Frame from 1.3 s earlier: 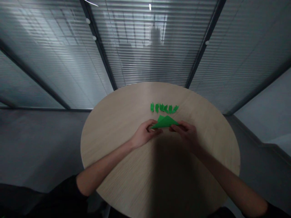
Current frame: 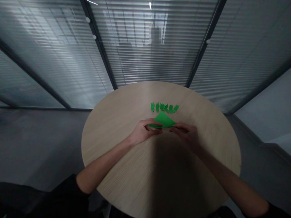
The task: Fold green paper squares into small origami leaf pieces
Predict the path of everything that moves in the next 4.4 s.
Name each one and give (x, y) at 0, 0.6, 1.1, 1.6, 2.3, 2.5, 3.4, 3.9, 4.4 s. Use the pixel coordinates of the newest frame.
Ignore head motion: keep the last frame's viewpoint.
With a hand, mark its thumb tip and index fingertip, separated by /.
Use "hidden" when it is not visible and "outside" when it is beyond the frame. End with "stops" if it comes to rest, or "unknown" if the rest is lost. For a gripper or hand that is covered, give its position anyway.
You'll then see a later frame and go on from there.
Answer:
green paper square: (164, 121) (165, 127) (163, 132) stops
left hand: (163, 133)/(162, 127) (163, 130)/(160, 130) (165, 130)/(161, 127) (164, 128)/(162, 128) (164, 127)/(162, 131) stops
right hand: (170, 129)/(170, 129) (167, 131)/(169, 135) (167, 131)/(169, 131) (166, 130)/(166, 134) (166, 130)/(168, 135) (167, 129)/(168, 135) (166, 131)/(167, 134) (166, 131)/(169, 134) (167, 131)/(170, 133)

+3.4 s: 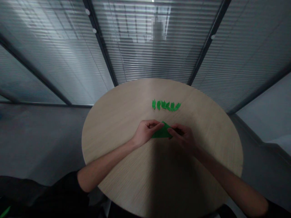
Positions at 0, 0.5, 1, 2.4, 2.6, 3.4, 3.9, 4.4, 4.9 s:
green paper square: (164, 131) (163, 130) (164, 130) (163, 126) (161, 124) (163, 127) (166, 136) (166, 135) (167, 139)
left hand: (165, 124)/(163, 129) (164, 123)/(162, 128) (164, 123)/(162, 125) (162, 119)/(159, 122) (160, 118)/(157, 121) (162, 121)/(159, 123) (166, 128)/(164, 131) (166, 129)/(165, 132) (167, 132)/(166, 135)
right hand: (167, 129)/(168, 133) (167, 129)/(170, 132) (168, 129)/(171, 131) (171, 125)/(174, 128) (173, 124)/(175, 127) (175, 125)/(174, 128) (167, 131)/(167, 133) stops

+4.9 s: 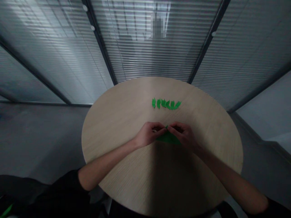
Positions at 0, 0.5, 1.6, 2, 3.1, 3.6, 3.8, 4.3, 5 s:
green paper square: (167, 137) (170, 132) (166, 138) (165, 138) (170, 130) (170, 132) (168, 134) (165, 138) (165, 137)
left hand: (167, 130)/(166, 133) (164, 128)/(160, 134) (158, 133)/(153, 136) (157, 133)/(153, 136) (162, 126)/(160, 130) (163, 127)/(160, 131) (162, 129)/(158, 133) (156, 134)/(153, 137) (156, 134)/(153, 137)
right hand: (168, 128)/(168, 131) (171, 124)/(171, 128) (167, 130)/(167, 132) (167, 131)/(167, 132) (171, 125)/(173, 128) (170, 124)/(171, 127) (169, 127)/(170, 129) (166, 131)/(167, 132) (165, 132)/(164, 132)

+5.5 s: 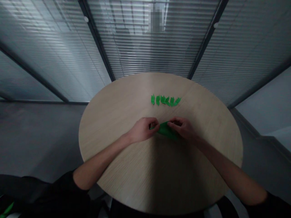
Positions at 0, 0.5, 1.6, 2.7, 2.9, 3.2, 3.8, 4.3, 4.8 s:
green paper square: (166, 130) (165, 135) (164, 134) (165, 136) (164, 137) stops
left hand: (159, 126)/(156, 131) (164, 126)/(162, 130) (163, 125)/(162, 129) (164, 127)/(161, 131) (162, 128)/(159, 132) (159, 129)/(155, 132) (157, 132)/(159, 131) (155, 133)/(158, 135) (154, 134)/(158, 135)
right hand: (167, 123)/(167, 125) (165, 127)/(164, 128) (165, 126)/(165, 128) (165, 126)/(165, 128) (164, 128)/(165, 129) (163, 129)/(164, 130) (164, 129)/(164, 130) (165, 127)/(162, 125) (167, 130)/(161, 129)

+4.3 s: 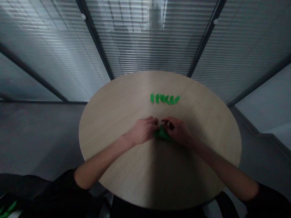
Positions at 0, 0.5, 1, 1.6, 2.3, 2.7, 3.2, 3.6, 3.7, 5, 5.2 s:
left hand: (154, 131)/(158, 133) (153, 132)/(157, 133) (167, 148)/(166, 136) (167, 158)/(165, 142) (170, 162)/(165, 143) (171, 163)/(168, 144) (168, 158)/(162, 140) (168, 159)/(161, 138) (168, 160)/(161, 139) (165, 157)/(157, 138) (171, 157)/(163, 136)

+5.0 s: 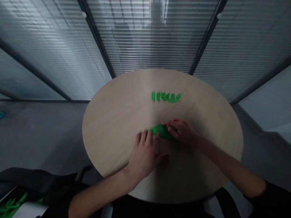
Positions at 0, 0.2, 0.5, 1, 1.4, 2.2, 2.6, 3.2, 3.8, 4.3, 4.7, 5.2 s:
left hand: (166, 154)/(158, 135) (171, 154)/(164, 133) (172, 156)/(165, 136) (171, 159)/(168, 142) (173, 161)/(171, 142) (175, 161)/(170, 141) (176, 163)/(168, 140) (172, 162)/(165, 137) (167, 156)/(158, 137) (166, 156)/(158, 136) (160, 140)/(154, 131) (163, 131)/(157, 125)

